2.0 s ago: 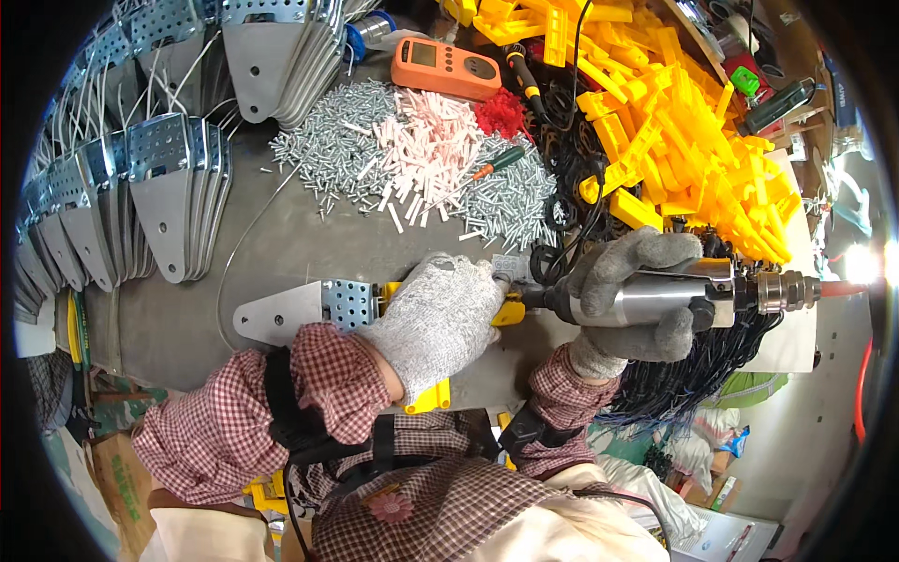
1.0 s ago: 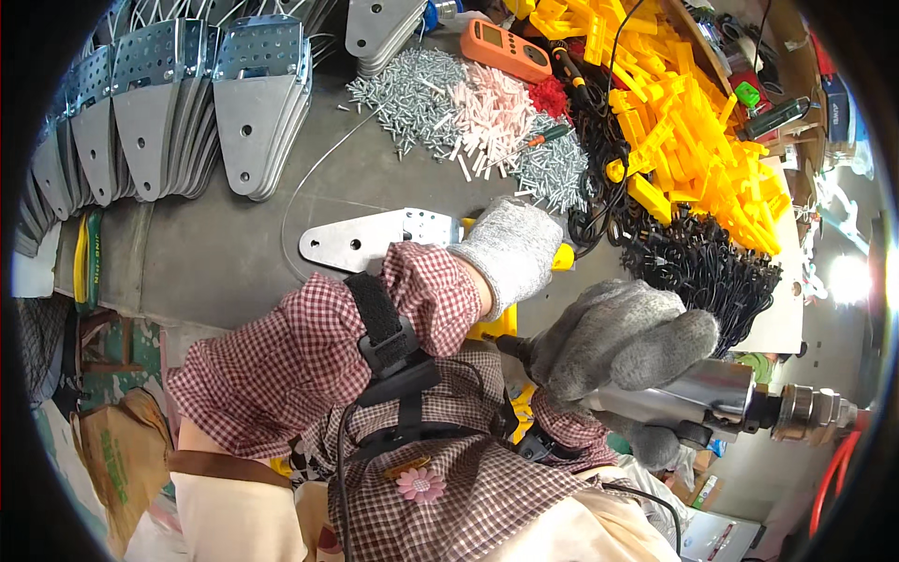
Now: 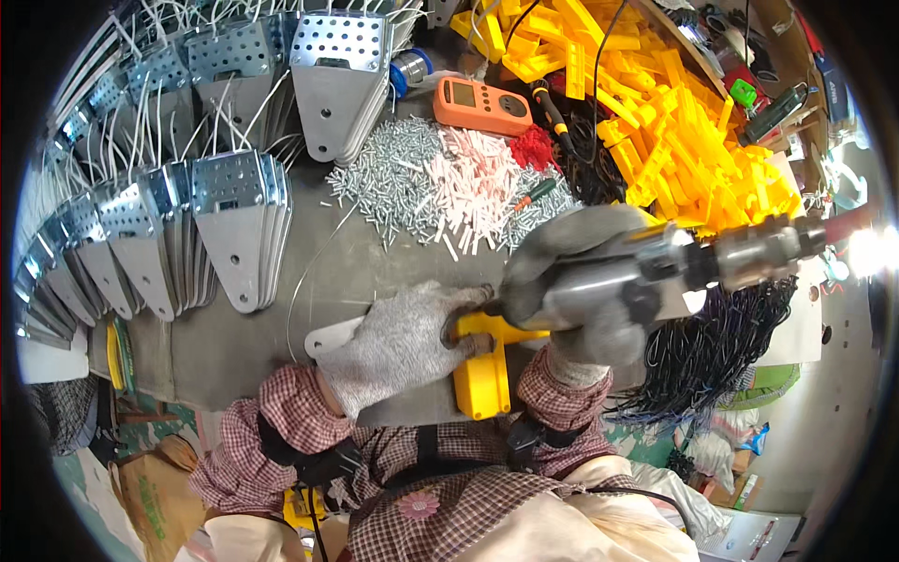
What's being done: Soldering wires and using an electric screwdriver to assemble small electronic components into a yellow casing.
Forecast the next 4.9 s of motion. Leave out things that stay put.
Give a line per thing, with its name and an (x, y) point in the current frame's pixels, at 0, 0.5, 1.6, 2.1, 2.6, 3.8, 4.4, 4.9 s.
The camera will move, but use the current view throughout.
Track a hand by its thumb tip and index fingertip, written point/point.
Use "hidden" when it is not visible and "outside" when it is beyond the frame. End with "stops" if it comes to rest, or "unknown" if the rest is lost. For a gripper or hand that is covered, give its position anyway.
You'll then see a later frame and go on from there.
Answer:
silver pneumatic screwdriver: (625, 278) (651, 280) (641, 294) stops
assembled yellow heating tool with metal plate and cord: (452, 344) (453, 339) (473, 358) (483, 367) (483, 367) (479, 375) (470, 370) (469, 353)
left hand: (486, 342)/(474, 302) (477, 352)/(471, 296) (477, 412)/(451, 369) (525, 292)/(526, 276) (541, 246)/(545, 232) (496, 353)/(488, 346) (477, 402)/(479, 346) (491, 371)/(476, 332)
right hand: (615, 316)/(594, 244) (684, 260)/(642, 216) (582, 281)/(590, 251) (613, 214)/(615, 185) (583, 230)/(586, 210) (521, 388)/(521, 370) (502, 393)/(497, 372) (626, 316)/(663, 286)

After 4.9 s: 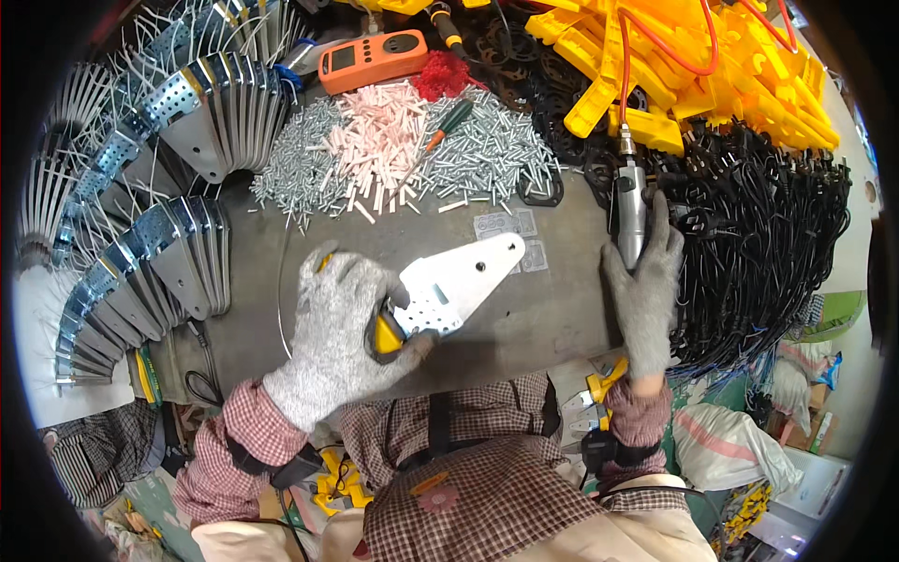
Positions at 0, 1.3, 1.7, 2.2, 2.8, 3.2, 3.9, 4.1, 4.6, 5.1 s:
silver pneumatic screwdriver: (631, 218) (531, 257) (528, 229) (500, 219) (598, 239) (529, 262) (519, 264) (529, 267) (548, 299) (545, 297)
assembled yellow heating tool with metal plate and cord: (398, 323) (400, 323) (399, 314) (398, 322) (374, 335) (401, 354) stops
left hand: (425, 340)/(394, 299) (435, 350)/(398, 290) (395, 308)/(393, 283) (432, 330)/(412, 246) (306, 371)/(320, 369) (348, 406)/(319, 363) (336, 409)/(319, 363) (337, 405)/(319, 360) (346, 397)/(318, 360) (339, 403)/(315, 361)
right hand: (617, 241)/(659, 192) (562, 222)/(550, 194) (556, 191)/(544, 157) (534, 195)/(513, 176) (679, 210)/(654, 149) (568, 239)/(548, 198) (552, 247)/(534, 210) (566, 245)/(550, 201) (584, 278)/(569, 228) (570, 275)/(554, 234)

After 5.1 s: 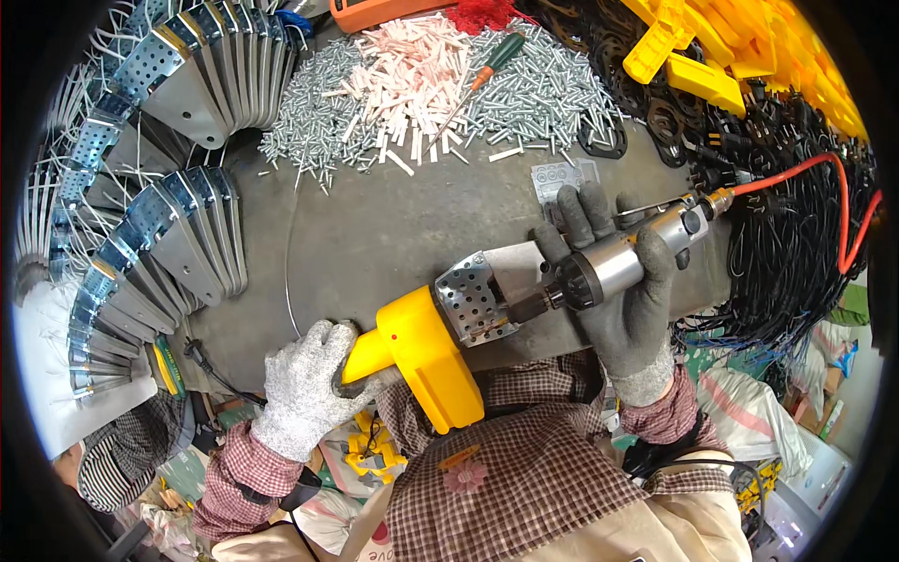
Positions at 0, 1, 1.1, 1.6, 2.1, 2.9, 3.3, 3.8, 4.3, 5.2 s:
silver pneumatic screwdriver: (615, 264) (611, 270) (613, 265) (608, 231) (598, 223) (596, 221) (692, 157) stops
assembled yellow heating tool with metal plate and cord: (442, 319) (440, 317) (444, 315) (451, 320) (457, 325) (459, 324) (557, 307) (502, 258) (440, 205) (439, 222)
left hand: (378, 378)/(350, 334) (378, 378)/(351, 333) (381, 375)/(350, 334) (379, 382)/(354, 335) (387, 386)/(354, 339) (387, 383)/(357, 338) (488, 375)/(465, 329) (420, 375)/(423, 347) (534, 87)/(509, 61) (280, 118)/(273, 72)
right hand: (648, 243)/(627, 193) (655, 264)/(635, 196) (660, 257)/(640, 191) (650, 199)/(627, 145) (626, 181)/(600, 127) (634, 197)/(607, 140) (733, 137)/(760, 103) (182, 442)/(170, 437) outside (336, 64)/(364, 25)

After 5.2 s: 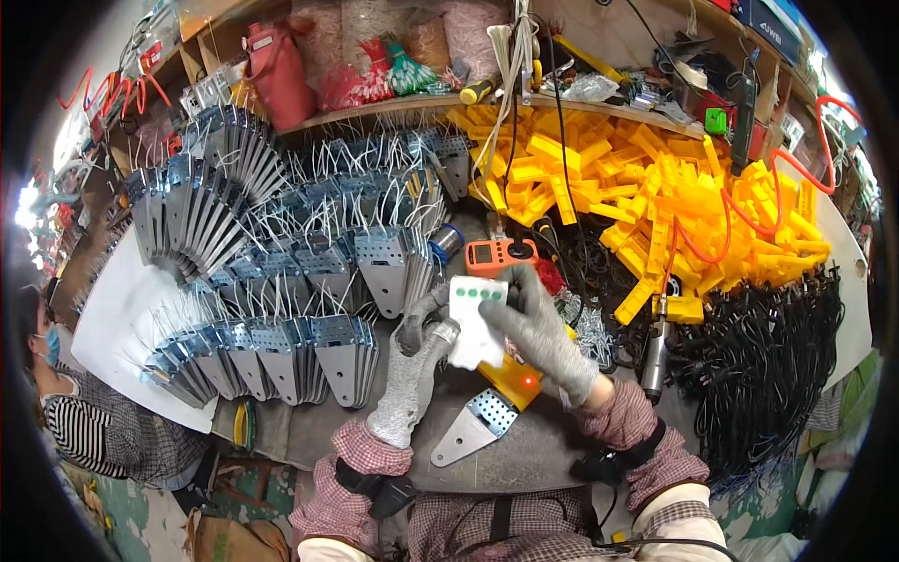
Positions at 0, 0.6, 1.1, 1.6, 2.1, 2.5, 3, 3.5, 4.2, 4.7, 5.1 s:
assembled yellow heating tool with metal plate and cord: (508, 396) (508, 396) (508, 396) (501, 403) (507, 400) outside hidden hidden hidden hidden hidden
white sheet of green stickers: (476, 320) (453, 349) (434, 345) (404, 347) stops
metal heating plate with perforated bracket: (339, 361) (339, 361) (339, 361) (339, 361) (339, 361) (339, 361) (339, 361) (522, 434) (551, 431) (542, 436) (532, 443)
black plastic ring spacer: hidden hidden hidden hidden hidden hidden hidden hidden (449, 445) (451, 448) (488, 449)
left hand: (453, 324)/(451, 297) (441, 343)/(443, 331) (424, 359)/(416, 316) (478, 484)/(483, 439) (533, 375)/(522, 353) outside (288, 427)/(281, 395) (495, 438)/(489, 410) (459, 471)/(450, 411) (470, 478)/(462, 422) (492, 479)/(507, 417)
right hand: (485, 309)/(496, 289) (454, 347)/(450, 325) (499, 321)/(503, 310) (528, 341)/(501, 329) (510, 221)/(504, 212) (470, 536)/(432, 517) (421, 466)/(409, 445) (599, 309)/(598, 299) (472, 459)/(475, 419) (482, 462)/(469, 440) (636, 257)/(638, 235)

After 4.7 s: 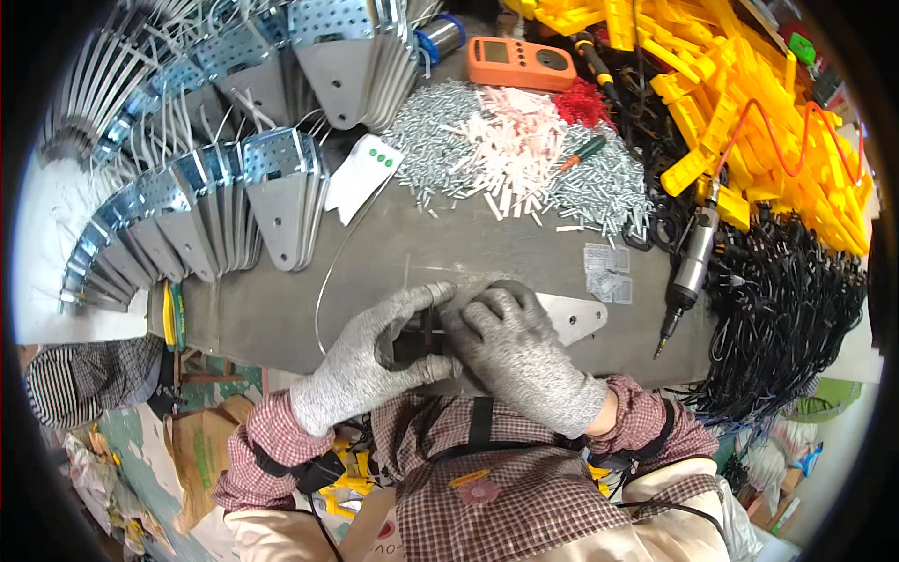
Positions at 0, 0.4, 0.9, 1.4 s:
metal heating plate with perforated bracket: (551, 319) (536, 326) (530, 326) (524, 326)
black plastic ring spacer: (428, 333) (481, 336) (476, 335) (471, 333)
yellow plastic casing half: hidden (682, 95) (494, 373) (436, 335)
left hand: (456, 384)/(445, 293) (483, 376)/(511, 292) (449, 334)/(460, 272) (451, 411)/(488, 322)
right hand: (470, 351)/(454, 319) (684, 119)/(689, 96) (573, 416)/(549, 323) (566, 239)/(565, 225)

